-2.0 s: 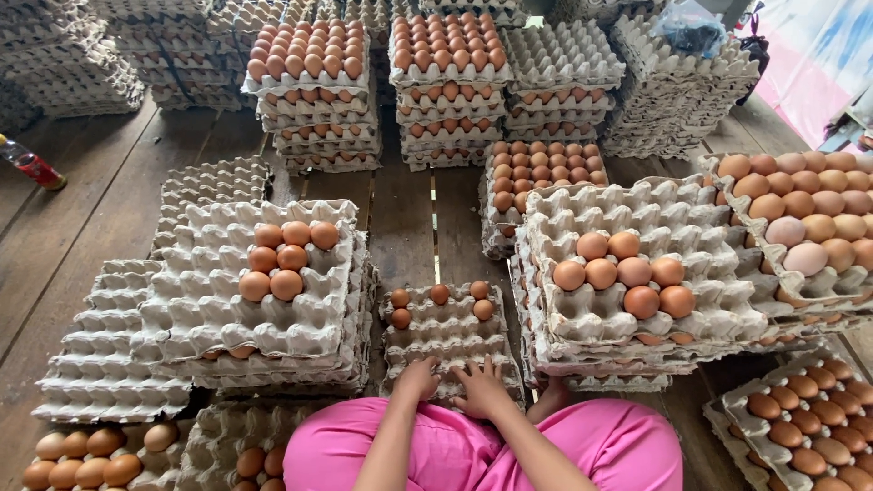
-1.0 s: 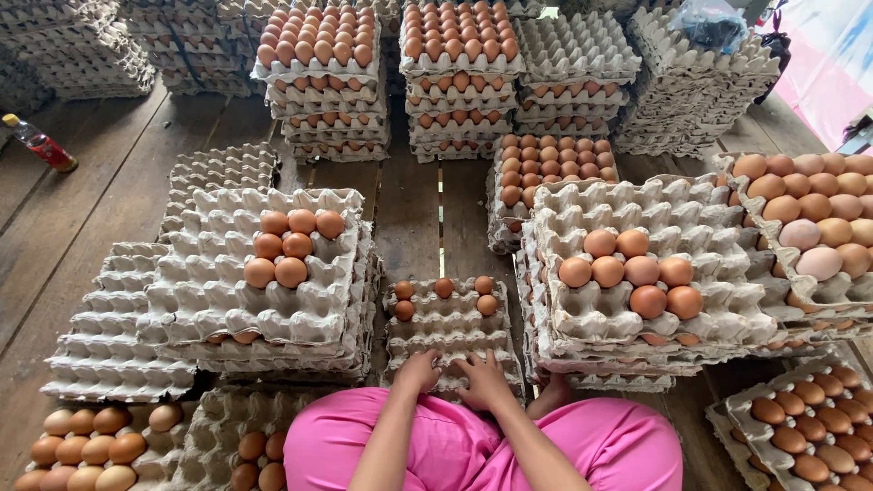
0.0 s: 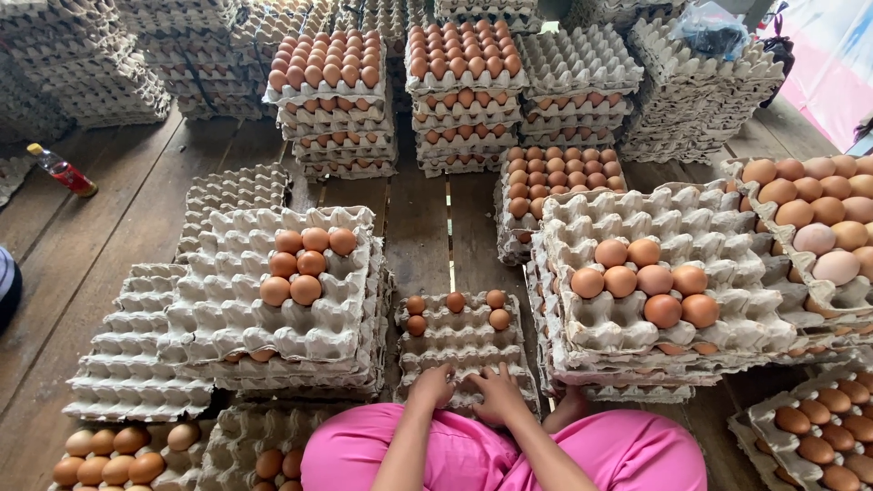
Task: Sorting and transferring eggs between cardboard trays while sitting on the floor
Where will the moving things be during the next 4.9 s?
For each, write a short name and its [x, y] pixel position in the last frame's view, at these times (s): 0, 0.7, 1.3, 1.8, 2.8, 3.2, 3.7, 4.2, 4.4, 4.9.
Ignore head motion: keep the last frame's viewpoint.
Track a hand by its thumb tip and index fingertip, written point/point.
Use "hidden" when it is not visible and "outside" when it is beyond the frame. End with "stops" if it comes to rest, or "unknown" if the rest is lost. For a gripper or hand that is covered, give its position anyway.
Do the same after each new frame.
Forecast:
reddish-brown egg: [456, 301] [456, 301] [456, 301] [454, 298] [489, 367] [529, 364] [626, 311] stops
left hand: [450, 389]/[449, 372] [464, 385]/[455, 373] [465, 382]/[459, 374] [465, 383]/[457, 376] [481, 391]/[485, 356] [482, 378]/[479, 355] [472, 370]/[470, 355] [460, 337]/[407, 298] [440, 321]/[397, 295] [429, 305]/[406, 300]
right hand: [478, 406]/[470, 377] [475, 404]/[474, 377] [480, 317]/[485, 299] [457, 312]/[453, 293] [487, 357]/[490, 353] [520, 377]/[535, 345] [614, 323]/[629, 292] [540, 341]/[599, 319] [485, 305]/[502, 280] [490, 304]/[503, 292]

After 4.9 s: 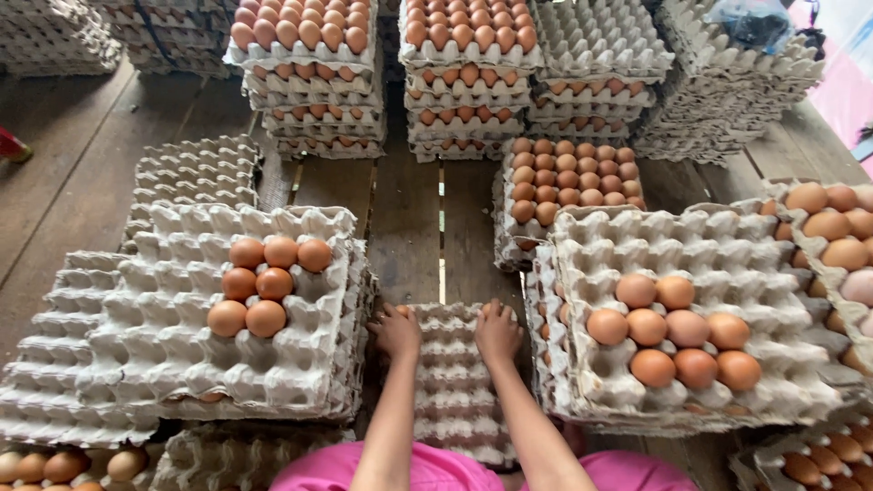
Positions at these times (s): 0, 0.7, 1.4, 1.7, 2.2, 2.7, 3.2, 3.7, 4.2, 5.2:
light tan egg: hidden hidden [479, 365] [476, 387] [466, 406] [471, 392] [603, 365] [610, 360] stops
dark brown egg: hidden hidden [420, 366] [420, 396] [430, 411] [423, 412] [423, 412] [422, 410] [428, 417] [481, 409]
light brown egg: [401, 312] [411, 308] [400, 349] [406, 373] [418, 384] [407, 388] [405, 386] [405, 388] [408, 394] [419, 410]
brown egg: [491, 310] [483, 312] [474, 338] [464, 361] [447, 384] [434, 386] stops
left hand: [411, 312]/[385, 307] [422, 303]/[408, 309] [374, 346]/[407, 344] [377, 364]/[414, 363] [396, 366]/[427, 367] [386, 371]/[418, 366] [384, 374]/[414, 368] [382, 377]/[412, 369] [384, 383]/[418, 372] [397, 382]/[414, 389]
right hand: [479, 316]/[495, 303] [476, 314]/[489, 304] [491, 339]/[482, 341] [477, 359]/[476, 352] [446, 385]/[451, 366] [468, 408]/[471, 377] [594, 396]/[617, 368] [605, 386]/[628, 358] [423, 445]/[438, 409] [501, 397]/[471, 388]

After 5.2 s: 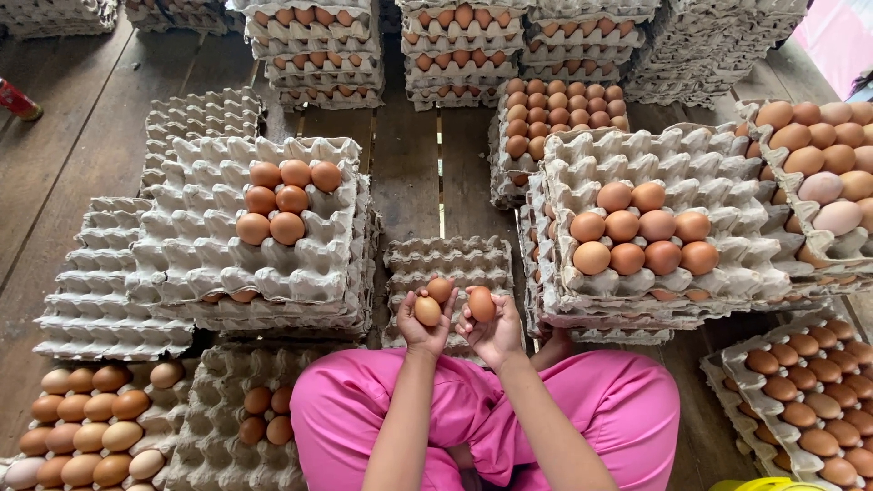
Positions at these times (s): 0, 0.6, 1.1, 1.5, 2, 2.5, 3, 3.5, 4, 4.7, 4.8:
dark brown egg: [480, 304] [481, 304] [482, 289] [477, 286] [477, 282] [585, 190] [582, 192] stops
light brown egg: [427, 311] [434, 313] [438, 313] [434, 310] [436, 312] [440, 312] [442, 317] [454, 331] [490, 303] stops
brown egg: [439, 289] [431, 282] [441, 283] [447, 283] [445, 283] [444, 281] [447, 286] [458, 305] [447, 314] [449, 292] [449, 289]
left hand: [407, 288]/[423, 293] [418, 284]/[429, 276] [424, 284]/[431, 267] [401, 283]/[434, 262] [427, 286]/[434, 262] [427, 284]/[440, 268] [428, 285]/[439, 270] [442, 293]/[464, 293] [435, 294]/[442, 295] [443, 287]/[446, 273] [439, 287]/[446, 276]
right hand: [496, 293]/[471, 289] [494, 293]/[475, 304] [487, 293]/[492, 274] [480, 296]/[489, 273] [469, 296]/[486, 264] [577, 203]/[592, 177] [550, 216]/[569, 192] [456, 322]/[451, 289] [476, 303]/[475, 298] [488, 300]/[491, 285] [488, 299]/[488, 281]

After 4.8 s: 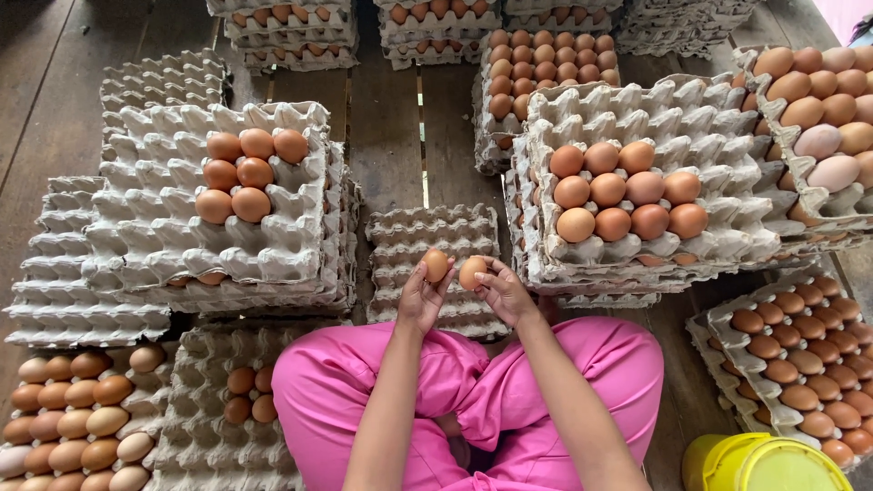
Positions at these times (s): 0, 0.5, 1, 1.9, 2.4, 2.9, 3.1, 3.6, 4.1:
light brown egg: [473, 273] [461, 280] [600, 116] [595, 132] stops
brown egg: [434, 265] [433, 263] [434, 262] [437, 267] [447, 259] [443, 265] [444, 266] [507, 187] [560, 128]
left hand: [423, 264]/[431, 252] [419, 258]/[435, 259] [418, 262]/[434, 258] [417, 257]/[438, 261] [424, 258]/[442, 260] [421, 259]/[447, 272] [423, 255]/[448, 273] [466, 287]/[461, 286] [467, 306]/[457, 289]
right hand: [474, 275]/[474, 255] [460, 292]/[463, 262] [596, 126]/[610, 105] [437, 274]/[433, 249] [440, 266]/[448, 251] [440, 276]/[434, 246] [443, 284]/[435, 246] [490, 204]/[513, 171] [557, 138]/[569, 126]

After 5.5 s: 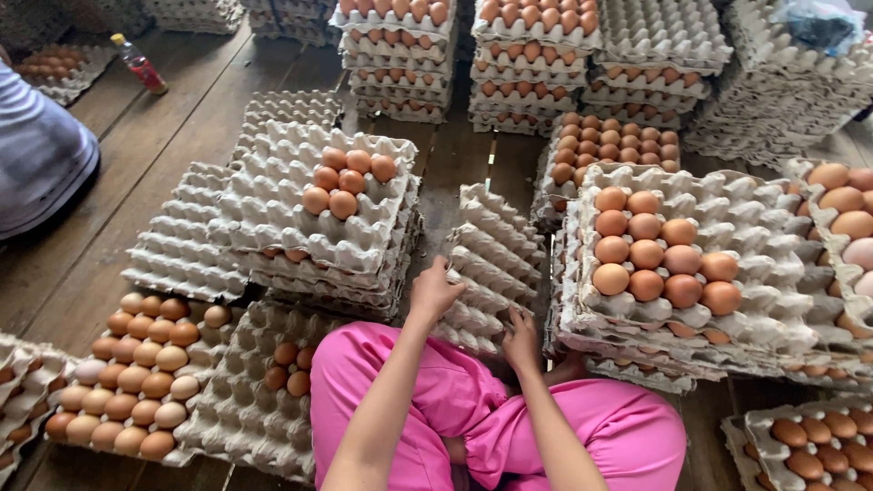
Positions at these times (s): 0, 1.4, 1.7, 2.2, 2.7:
grey cardboard egg tray: [488, 273] [131, 252] [111, 202] [198, 230] [186, 234]
left hand: [464, 286]/[446, 271] [100, 350]/[95, 348] [89, 242]/[98, 258] [186, 259]/[188, 263] [243, 292]/[226, 290]
right hand: [505, 329]/[508, 307] [412, 314]/[421, 281] [431, 318]/[442, 287] [427, 310]/[439, 278] [444, 291]/[458, 265]

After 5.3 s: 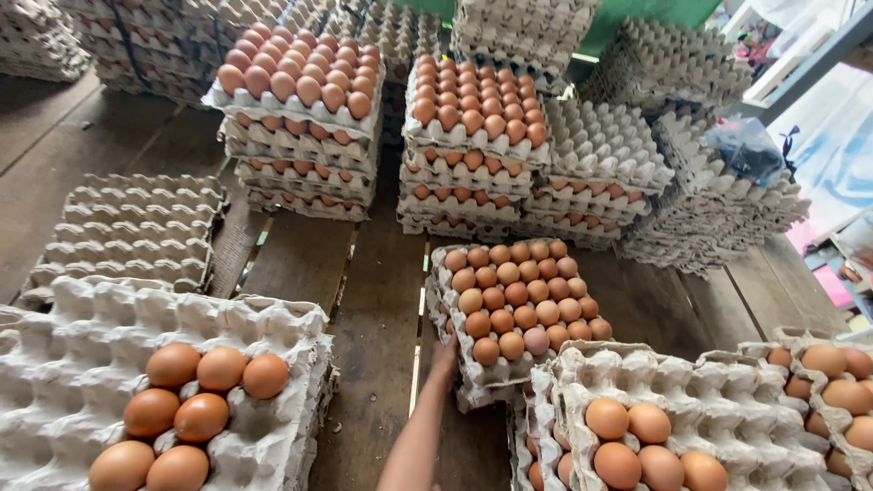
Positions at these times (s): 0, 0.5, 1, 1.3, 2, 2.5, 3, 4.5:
short stack of egg-filled trays: [522, 308] [500, 298] [497, 316] [460, 325] [444, 364] [437, 369] [438, 367] outside
left hand: [456, 324]/[444, 341] [447, 321]/[433, 332] [425, 333]/[430, 343] [408, 379]/[411, 379] [336, 380]/[364, 390] [332, 379]/[353, 377] [336, 392]/[334, 388] outside

